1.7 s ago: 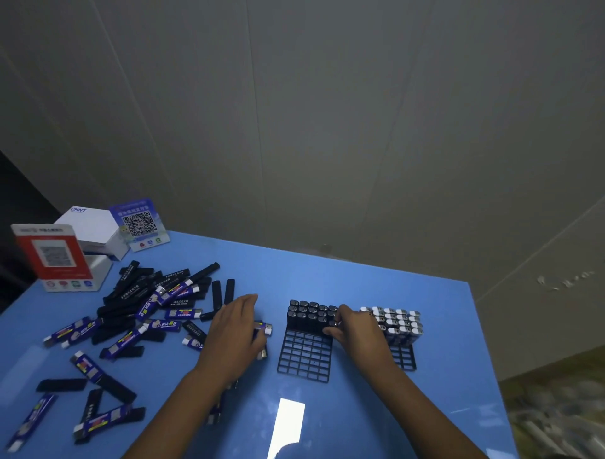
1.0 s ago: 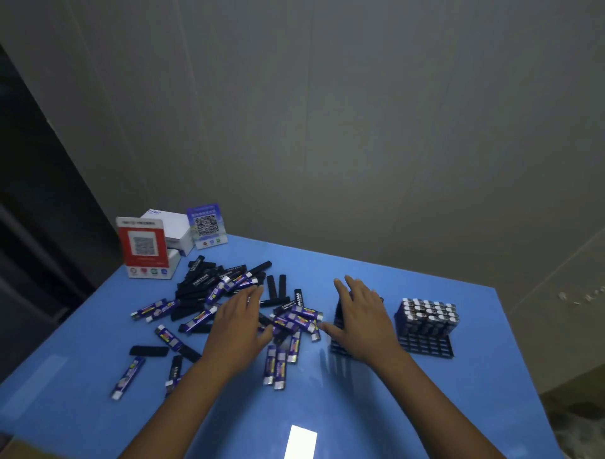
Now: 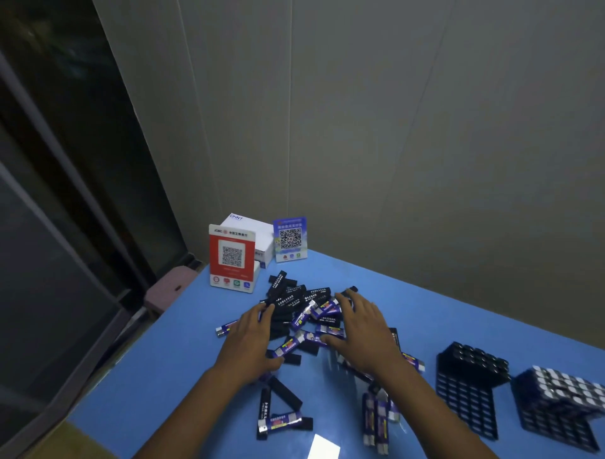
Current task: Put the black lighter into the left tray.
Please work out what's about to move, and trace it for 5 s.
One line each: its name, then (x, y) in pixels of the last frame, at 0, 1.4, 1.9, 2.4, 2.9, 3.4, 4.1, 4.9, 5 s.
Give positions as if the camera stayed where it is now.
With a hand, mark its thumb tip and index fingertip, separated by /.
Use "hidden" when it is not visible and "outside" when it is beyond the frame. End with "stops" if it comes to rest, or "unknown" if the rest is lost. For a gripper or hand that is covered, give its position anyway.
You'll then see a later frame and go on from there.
bunch of black lighters: hidden (288, 308) (291, 310) (276, 309) (278, 306) (337, 324) (443, 394) (422, 366) (418, 359)
black lighter: hidden hidden hidden hidden hidden hidden (454, 388) (475, 352) (476, 348)
left hand: (286, 356)/(272, 298) (284, 331)/(286, 290) (286, 325)/(286, 291) (269, 320)/(274, 292) (275, 320)/(277, 299) (336, 343)/(339, 311) (441, 415)/(443, 348) (423, 384)/(422, 327) (421, 377)/(418, 322)
right hand: (321, 330)/(337, 289) (331, 309)/(339, 289) (338, 310)/(344, 291) (333, 314)/(339, 293) (327, 313)/(335, 292) (374, 321)/(374, 316) (469, 382)/(473, 384) (490, 366)/(493, 366) (486, 365)/(487, 353)

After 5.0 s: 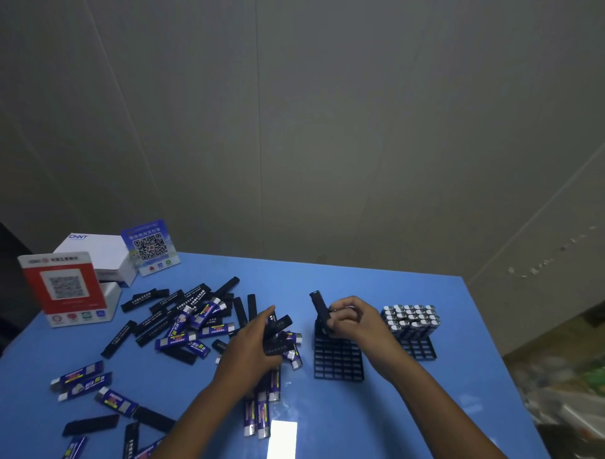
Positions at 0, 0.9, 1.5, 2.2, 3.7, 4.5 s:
bunch of black lighters: (277, 337) (286, 339) (284, 348) (308, 352) (312, 358) (300, 346)
black lighter: (321, 310) (327, 321) (325, 332) hidden hidden hidden
black lighter: hidden hidden hidden (315, 338) (355, 331) (344, 329)
black lighter: hidden hidden hidden hidden (315, 365) (302, 353)
left hand: (281, 353)/(274, 302) (290, 356)/(279, 305) (287, 363)/(275, 313) (314, 366)/(306, 312) (318, 371)/(310, 321) (303, 358)/(296, 311)
right hand: (329, 324)/(331, 312) (337, 324)/(335, 316) (328, 331)/(330, 330) (324, 327)/(324, 326) (368, 347)/(361, 323) (351, 334)/(350, 331)

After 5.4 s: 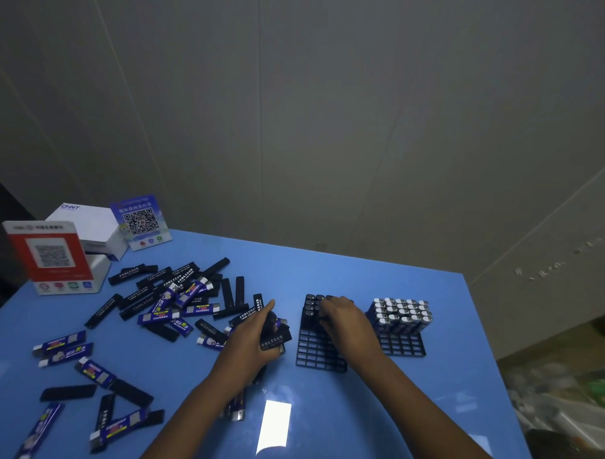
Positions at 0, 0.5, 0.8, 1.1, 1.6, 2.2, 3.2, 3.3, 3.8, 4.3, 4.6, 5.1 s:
bunch of black lighters: (273, 332) (284, 323) (292, 321) (296, 319) (290, 319) (290, 320) (286, 319) (286, 318) (283, 318) (294, 321) (322, 331) (329, 352)
black lighter: (275, 340) (292, 333) (301, 334) (304, 330) (322, 313) (332, 311) (333, 317) (332, 316) (329, 315) hidden hidden hidden
black lighter: hidden hidden hidden hidden hidden hidden hidden hidden hidden hidden (331, 328) (381, 361)
left hand: (279, 344)/(272, 295) (291, 339)/(287, 291) (302, 338)/(296, 289) (303, 334)/(298, 288) (303, 324)/(293, 287) (303, 326)/(294, 287) (296, 324)/(286, 285) (295, 324)/(285, 286) (293, 323)/(283, 285) (307, 330)/(299, 290) (335, 340)/(328, 295) (347, 363)/(332, 315)
right hand: (326, 316)/(325, 316) (308, 319)/(309, 321) (307, 335)/(312, 328) (315, 324)/(318, 320) (337, 304)/(341, 305) (341, 324)/(333, 288) (339, 324)/(336, 321) (340, 320)/(334, 317) (334, 319)/(333, 315) (326, 319)/(324, 310) (341, 334)/(339, 321) (392, 346)/(389, 344)

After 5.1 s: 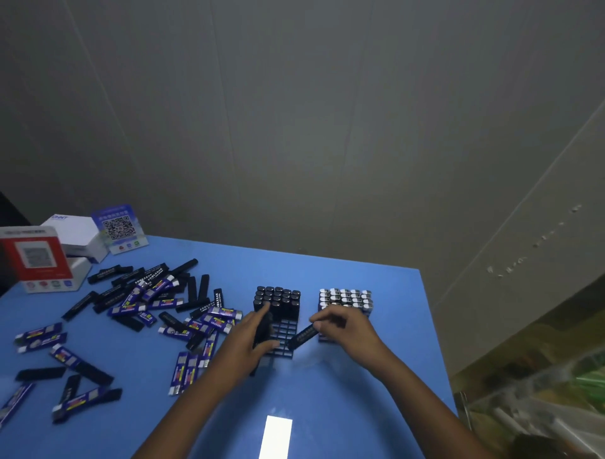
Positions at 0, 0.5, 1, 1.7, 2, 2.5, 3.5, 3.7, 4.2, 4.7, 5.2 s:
bunch of black lighters: (262, 331) (249, 353) (242, 335) (237, 326) (240, 324) (238, 324) (259, 326) (267, 329) (253, 331) (246, 329) (251, 320)
black lighter: (303, 336) (311, 333) (293, 327) (288, 307) (289, 304) (284, 306) hidden hidden hidden hidden hidden
black lighter: hidden hidden hidden hidden hidden hidden (264, 317) (271, 320) (273, 314) (289, 299) (297, 301)
left hand: (276, 340)/(268, 299) (264, 359)/(253, 319) (254, 341)/(245, 305) (248, 332)/(238, 298) (251, 329)/(241, 296) (250, 330)/(238, 296) (272, 333)/(274, 297) (281, 335)/(280, 298) (264, 339)/(261, 304) (257, 337)/(254, 303) (262, 327)/(261, 297)
right hand: (314, 323)/(311, 321) (318, 344)/(316, 328) (295, 328)/(291, 313) (293, 313)/(288, 309) (293, 308)/(288, 301) (292, 306)/(288, 306) (265, 315)/(267, 306) (272, 323)/(275, 313) (285, 305)/(280, 296) (299, 303)/(305, 308) (296, 314)/(295, 281)

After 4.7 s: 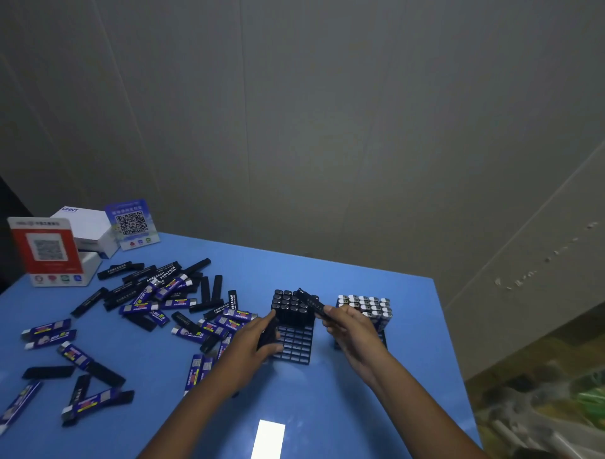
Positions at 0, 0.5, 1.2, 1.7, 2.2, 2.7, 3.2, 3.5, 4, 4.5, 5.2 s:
bunch of black lighters: (268, 334) (272, 324) (271, 318) (269, 317) (268, 316) (281, 323) (290, 340) hidden hidden hidden hidden
black lighter: hidden hidden hidden hidden hidden (286, 316) (296, 334) (327, 321) (344, 313) (328, 311) (283, 314)
black lighter: hidden hidden hidden hidden hidden hidden hidden (293, 342) (295, 348) (266, 345) (235, 334)
left hand: (279, 343)/(275, 307) (284, 332)/(283, 301) (283, 325)/(281, 294) (280, 324)/(277, 292) (279, 323)/(274, 291) (295, 330)/(289, 296) (306, 349)/(302, 312) (311, 350)/(299, 311) (309, 355)/(295, 312) (279, 351)/(270, 311) (249, 341)/(245, 302)
right hand: (324, 309)/(331, 315) (321, 321)/(320, 287) (319, 317)/(318, 314) (325, 312)/(315, 306) (320, 311)/(310, 310) (293, 307)/(299, 308) (304, 322)/(309, 322) (347, 310)/(346, 311) (354, 329)/(348, 311) (324, 332)/(330, 328) (287, 315)/(290, 306)

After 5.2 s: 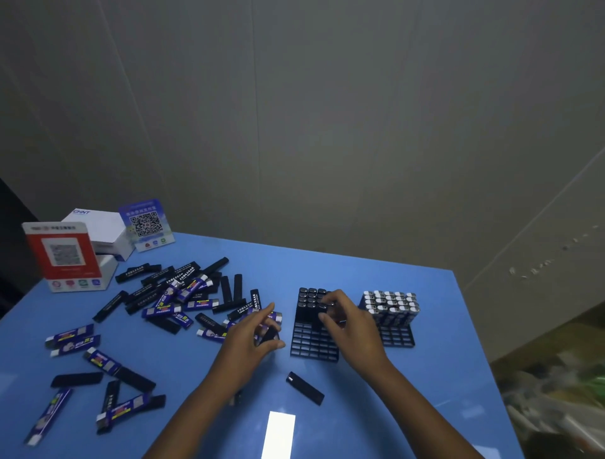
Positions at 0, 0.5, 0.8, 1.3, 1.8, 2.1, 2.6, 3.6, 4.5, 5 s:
black lighter: (317, 313) (305, 312) (300, 313) (301, 312) hidden hidden hidden hidden hidden hidden
black lighter: (268, 335) (261, 334) (253, 334) (259, 331) (300, 325) (308, 329) (325, 312) (313, 315) (309, 314) hidden
left hand: (283, 342)/(276, 302) (274, 342)/(269, 302) (268, 341)/(263, 301) (271, 344)/(267, 299) (312, 339)/(309, 288) (318, 343)/(316, 293) (277, 309)/(259, 277) (271, 317)/(259, 284) (267, 328)/(254, 293) (250, 360)/(233, 320)
right hand: (320, 314)/(323, 305) (313, 316)/(312, 310) (306, 314)/(307, 309) (307, 312)/(306, 309) (307, 315)/(313, 315) (316, 324)/(314, 321) (323, 332)/(325, 304) (320, 319)/(321, 312) (315, 315)/(312, 312) (297, 341)/(297, 312)

